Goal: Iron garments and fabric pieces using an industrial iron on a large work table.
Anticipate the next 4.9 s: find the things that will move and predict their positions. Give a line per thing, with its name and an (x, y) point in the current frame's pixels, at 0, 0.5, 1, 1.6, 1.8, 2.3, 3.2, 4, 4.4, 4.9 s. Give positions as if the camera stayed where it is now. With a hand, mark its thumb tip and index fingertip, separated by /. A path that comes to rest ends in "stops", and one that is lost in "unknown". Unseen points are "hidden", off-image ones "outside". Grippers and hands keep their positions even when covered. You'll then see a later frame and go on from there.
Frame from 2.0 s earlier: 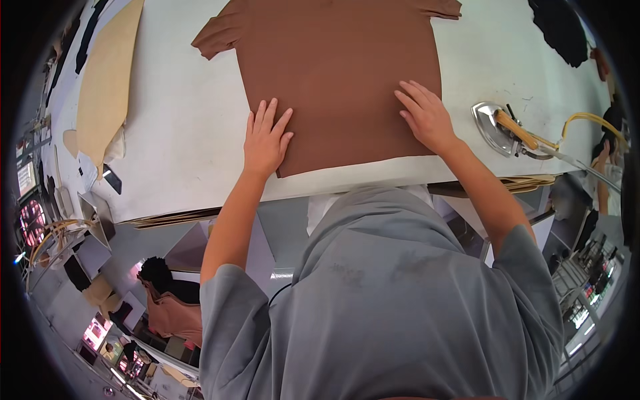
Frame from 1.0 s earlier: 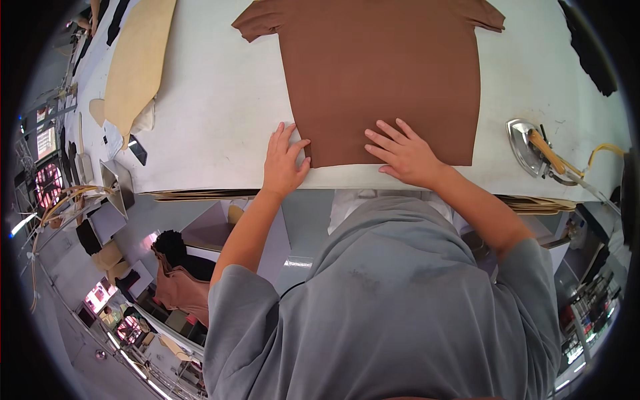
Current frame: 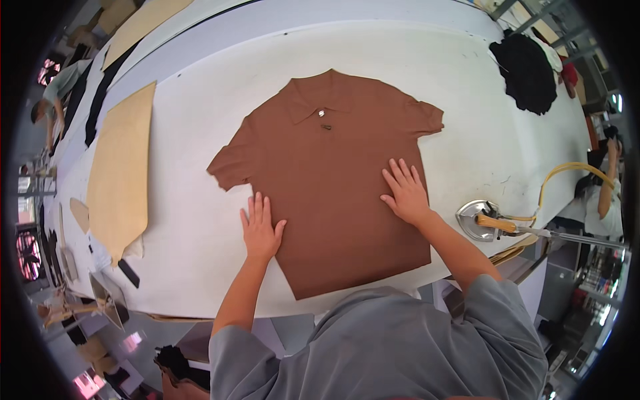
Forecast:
brown polo shirt: (338, 182) (341, 174) (346, 172) (349, 170) (346, 172) (348, 169) (348, 170) (338, 180) (332, 182) (329, 179)
left hand: (281, 219)/(265, 198) (413, 147)/(408, 135) (403, 153)/(402, 148) (415, 129)/(412, 123) (400, 117)/(395, 105) (410, 147)/(411, 142) (393, 106)/(392, 88) (392, 177)/(395, 167) (223, 197)/(223, 201) (234, 191)/(232, 189)
right hand: (391, 188)/(391, 165) (430, 120)/(432, 118) (430, 151)/(431, 144) (432, 116)/(437, 115) (426, 122)/(431, 121) (440, 145)/(440, 141) (422, 121)/(426, 103) (424, 132)/(424, 111) (395, 159)/(393, 145) (264, 184)/(260, 175)

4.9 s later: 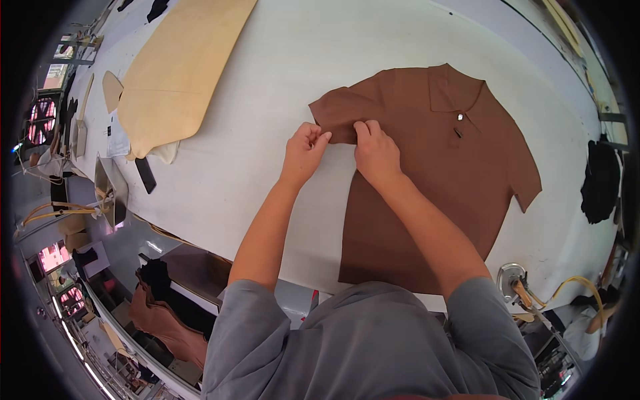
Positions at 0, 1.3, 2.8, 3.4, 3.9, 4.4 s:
left hand: (328, 140)/(325, 136) (328, 146)/(327, 137) (341, 124)/(334, 100) (374, 100)/(377, 82) (387, 72)/(379, 73) (405, 91)/(395, 65)
right hand: (363, 148)/(364, 137) (378, 133)/(379, 124) (356, 156)/(361, 145) (412, 131)/(412, 126) (414, 138)/(414, 132) (445, 113)/(447, 115)

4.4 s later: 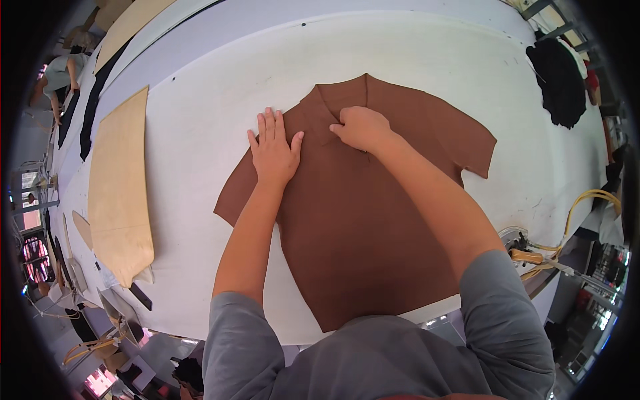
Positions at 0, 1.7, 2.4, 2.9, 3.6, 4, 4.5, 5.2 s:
left hand: (298, 133)/(277, 114) (314, 109)/(303, 113) (308, 95)/(300, 102) (323, 105)/(308, 84) (352, 121)/(343, 121) (331, 127)/(327, 115) (337, 135)/(335, 125) (330, 117)/(316, 98)
right hand: (344, 132)/(350, 132) (370, 95)/(368, 88) (364, 84)/(359, 70) (352, 110)/(354, 109) (367, 96)/(362, 77) (369, 120)/(366, 114) (362, 119)/(366, 120) (365, 132)/(359, 107)

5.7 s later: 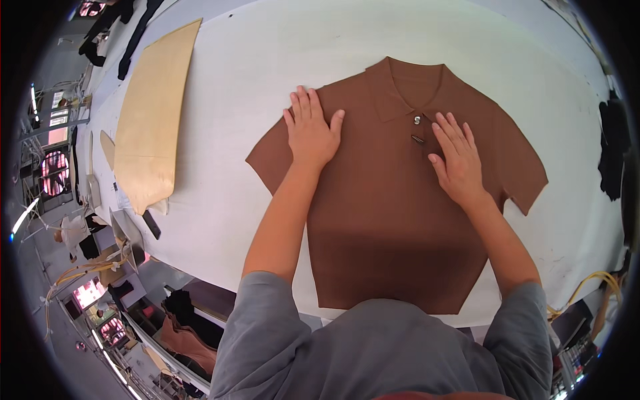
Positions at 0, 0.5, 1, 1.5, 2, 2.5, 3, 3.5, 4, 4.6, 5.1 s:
steam iron with wooden handle: hidden (524, 296) (524, 296) (524, 296) (524, 296) (524, 296) (516, 298) (512, 260) (305, 134) (297, 111) (464, 94)
left hand: (335, 111)/(309, 90) (405, 133)/(403, 104) (320, 115)/(303, 90) (322, 114)/(299, 92) (329, 80)/(325, 84) (328, 86)/(323, 94) (342, 96)/(319, 76) (278, 159)/(254, 147) (292, 207)/(276, 189) (278, 155)/(256, 141) (301, 133)/(278, 112)
right hand: (431, 153)/(434, 124) (433, 141)/(440, 116) (490, 133)/(505, 112) (525, 176)/(539, 154) (533, 306)/(545, 295) (524, 307)/(536, 299) (523, 304)/(536, 295) (529, 249)/(536, 224) (314, 118)/(326, 89) (300, 93)/(311, 83) (465, 75)/(474, 70)

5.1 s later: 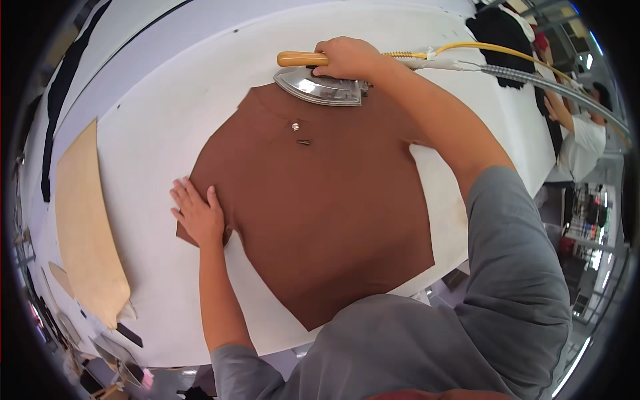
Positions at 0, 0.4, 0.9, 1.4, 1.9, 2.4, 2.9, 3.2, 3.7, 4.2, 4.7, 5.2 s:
steam iron with wooden handle: (322, 84) (434, 100) (490, 124) (490, 124) (483, 221) (435, 110) (242, 155) (206, 206) (272, 90) (294, 144) (269, 98) (286, 150)
left hand: (210, 189)/(185, 179) (279, 126)/(261, 101) (391, 107)/(387, 83) (392, 156)/(393, 146) (417, 159)/(416, 145) (373, 212)/(374, 194) (203, 284)/(193, 297) (203, 286)/(193, 298) stops
right hand: (320, 69)/(327, 61) (430, 92)/(434, 85) (428, 115)/(431, 94) (419, 166)/(417, 140) (492, 233)/(505, 217) (449, 105)/(448, 89) (246, 130)/(248, 124) (213, 182)/(214, 176) (266, 87)/(281, 71) (301, 151)/(312, 132) (264, 100)/(282, 80) (282, 145)/(300, 124)

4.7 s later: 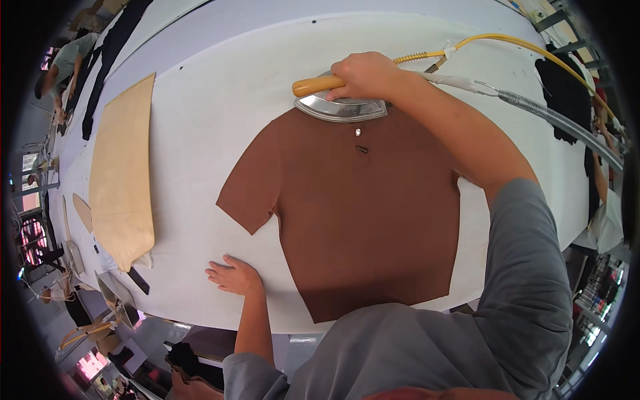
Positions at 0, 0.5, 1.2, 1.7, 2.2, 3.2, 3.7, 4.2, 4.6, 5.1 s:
steam iron with wooden handle: (342, 103) (349, 160) (456, 256) (514, 234) (514, 234) (514, 234) (514, 234) (514, 234) (504, 255) (498, 239)
right hand: (332, 99)/(354, 83) (341, 146)/(363, 130) (461, 235)/(467, 230) (354, 126)/(353, 116) (353, 130)/(361, 130) (375, 133)/(371, 116) (373, 145)/(371, 124) (427, 161)/(426, 155) (521, 254)/(527, 246) (508, 235)/(514, 211)

